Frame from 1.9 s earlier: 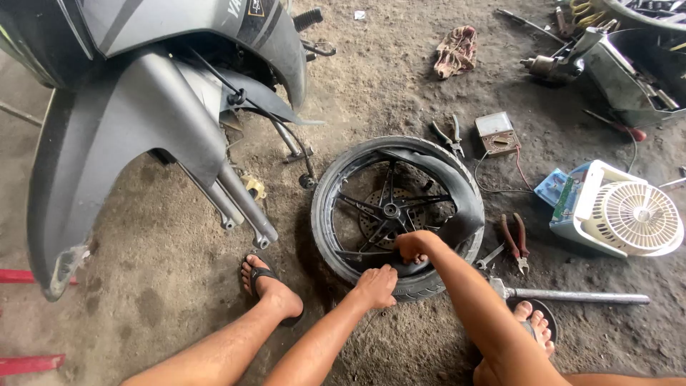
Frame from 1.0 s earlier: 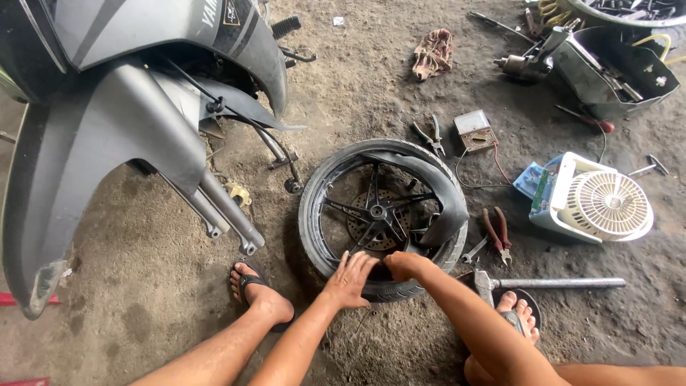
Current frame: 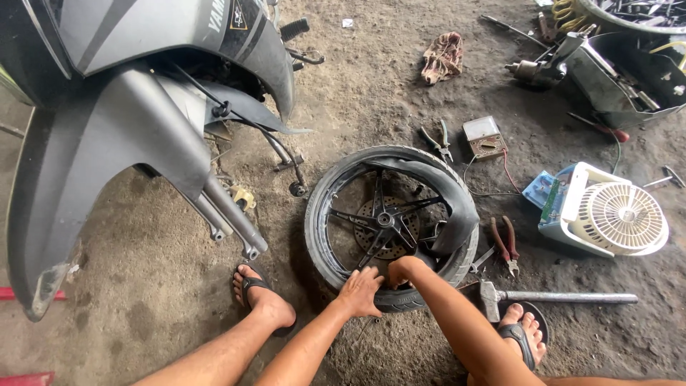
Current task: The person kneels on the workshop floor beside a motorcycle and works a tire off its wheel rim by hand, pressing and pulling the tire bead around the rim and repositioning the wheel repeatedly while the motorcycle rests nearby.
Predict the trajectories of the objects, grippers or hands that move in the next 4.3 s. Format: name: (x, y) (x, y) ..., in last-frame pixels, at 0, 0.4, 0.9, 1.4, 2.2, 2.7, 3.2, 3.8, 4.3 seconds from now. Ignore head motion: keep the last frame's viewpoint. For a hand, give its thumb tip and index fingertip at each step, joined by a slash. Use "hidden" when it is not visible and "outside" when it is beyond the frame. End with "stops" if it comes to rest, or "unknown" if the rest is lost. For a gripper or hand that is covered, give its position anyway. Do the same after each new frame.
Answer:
black rubber inner tube: (460, 212) (462, 212) (465, 215) (467, 219) (464, 219) (465, 222) (474, 231) (414, 276) (421, 249)
left hand: (379, 315)/(379, 285) (365, 309)/(377, 277) (350, 293)/(364, 286) (356, 304)/(366, 286) (358, 303)/(364, 288) (349, 295)/(355, 291) (352, 294)/(366, 281) (316, 250)/(321, 231) (344, 263)/(349, 260)
right hand: (392, 289)/(396, 286) (393, 284)/(405, 281) (387, 298)/(388, 282) (395, 315)/(393, 293) (393, 317)/(389, 296) (397, 318)/(393, 298) (380, 314)/(378, 271) (399, 310)/(413, 283) (437, 228)/(434, 233)

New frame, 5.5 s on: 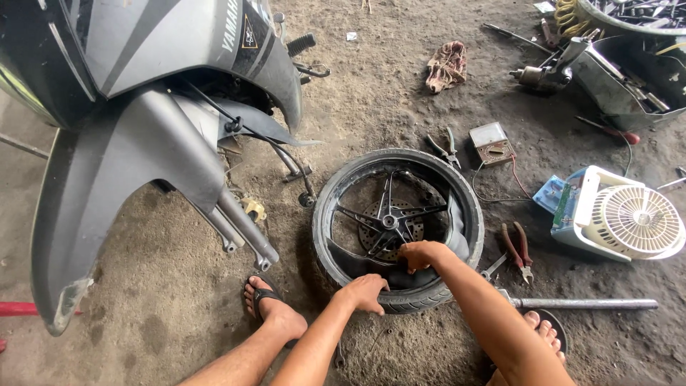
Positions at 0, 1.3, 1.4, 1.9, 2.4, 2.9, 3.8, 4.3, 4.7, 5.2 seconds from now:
black rubber inner tube: (421, 272) (437, 245) (437, 244) (443, 241) (446, 239) (444, 236) (449, 232) stops
left hand: (382, 315)/(384, 292) (380, 301)/(385, 284) (384, 303)/(386, 284) (389, 304)/(391, 290) (391, 304)/(396, 286) (375, 294)/(361, 282) (346, 297)/(358, 283) (356, 304)/(366, 285) (356, 300)/(367, 290) (354, 293)/(361, 289)
right hand: (411, 281)/(408, 268) (386, 275)/(382, 283) (387, 273)/(383, 280) (382, 276)/(383, 282) (372, 282)/(377, 283) (373, 278)/(382, 277) (378, 314)/(381, 288) (385, 315)/(386, 298) (390, 318)/(392, 301) (394, 321)/(394, 300)

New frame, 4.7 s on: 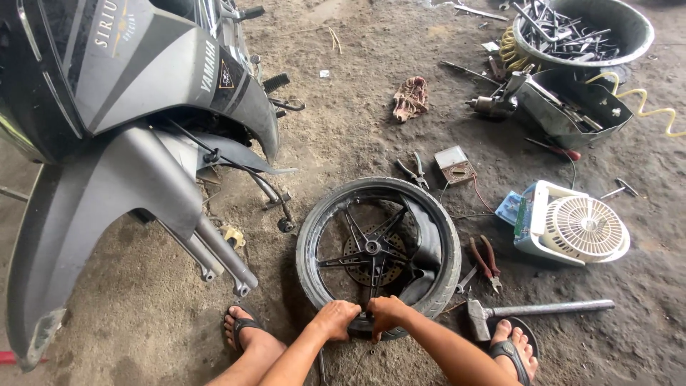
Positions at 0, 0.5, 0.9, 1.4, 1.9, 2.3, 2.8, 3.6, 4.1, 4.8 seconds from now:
black rubber inner tube: (427, 251) (431, 252) (430, 252) (428, 250) (435, 261) (378, 294) (381, 288) (382, 295) (384, 295) (415, 277)
left hand: (342, 327)/(353, 316) (339, 320)/(347, 315) (328, 319)/(338, 309) (346, 337)/(362, 310) (330, 310)/(345, 305) (303, 277)/(310, 265) (365, 319)/(361, 306) (374, 332)/(373, 307) (371, 306)/(368, 285) (365, 307)/(366, 295)
right hand: (377, 343)/(378, 325) (380, 345)/(380, 324) (382, 345)/(377, 320) (384, 344)/(380, 322) (366, 308)/(372, 278) (395, 310)/(395, 283) (402, 270)/(389, 263) (398, 302)/(386, 291) (396, 309)/(401, 292) (384, 320)/(381, 307)

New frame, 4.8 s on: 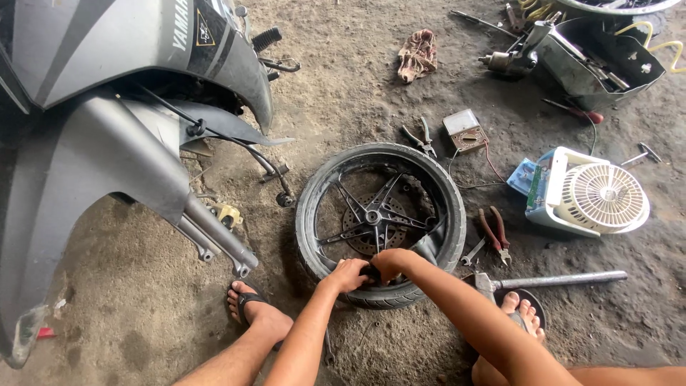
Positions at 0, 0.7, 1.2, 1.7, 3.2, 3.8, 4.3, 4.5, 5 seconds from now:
left hand: (369, 280)/(370, 268) (357, 305)/(361, 276) (351, 294)/(357, 282) (360, 298)/(360, 279) (348, 298)/(358, 288) (342, 295)/(348, 288) (328, 287)/(336, 284) (328, 295)/(341, 281) (317, 276)/(337, 270)
right hand: (388, 293)/(385, 280) (381, 272)/(381, 274) (388, 280)/(379, 278) (374, 283)/(378, 285) (380, 312)/(380, 298) (392, 314)/(386, 293) (388, 315)/(390, 293) (386, 315)/(389, 292) (367, 305)/(370, 284)

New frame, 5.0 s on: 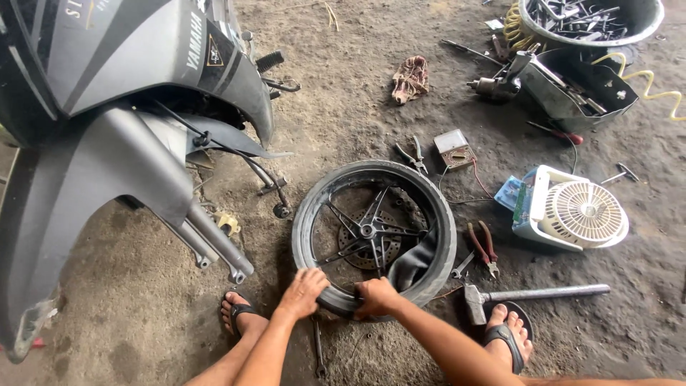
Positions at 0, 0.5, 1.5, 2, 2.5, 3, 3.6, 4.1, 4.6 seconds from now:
motorcycle wheel with tire: (373, 238) (356, 242) (362, 242) (364, 241) (363, 243) (366, 241) (364, 246) stops
black rubber inner tube: (411, 264) (344, 291) (344, 290) (348, 292) (343, 287) (353, 288) (371, 298) stops
left hand: (307, 292)/(326, 285) (290, 271)/(271, 270) (326, 290)/(317, 292) (336, 327)/(340, 303) (337, 328)/(343, 302) (338, 320)/(348, 299) (340, 327)/(341, 305) (341, 315)/(347, 303) (340, 320)/(345, 306)
right hand: (357, 320)/(360, 299) (355, 289)/(366, 283) (354, 300)/(358, 288) (358, 297)/(361, 288) (356, 298)/(360, 293) (360, 301)/(365, 292) (362, 308)/(365, 298) stops

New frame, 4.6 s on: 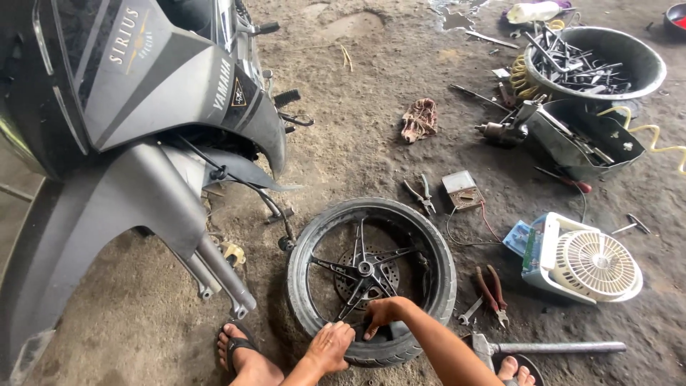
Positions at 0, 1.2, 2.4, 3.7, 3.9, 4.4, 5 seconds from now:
motorcycle wheel with tire: (370, 279) (367, 253) (369, 260) (369, 260) (372, 262) (366, 260) (371, 265)
black rubber inner tube: (376, 331) (359, 305) (373, 318) (372, 316) hidden hidden hidden
left hand: (341, 355)/(347, 341) (333, 330)/(342, 303) (362, 346)/(362, 322) (349, 348)/(357, 324) (355, 355)/(359, 333) (344, 351)/(352, 319) (341, 345)/(347, 329)
right hand: (367, 341)/(367, 333) (370, 316)/(371, 309) (370, 329)/(373, 323) (372, 327)/(376, 318) (376, 326)/(380, 319) (362, 353)/(359, 311) (385, 352)/(374, 335)

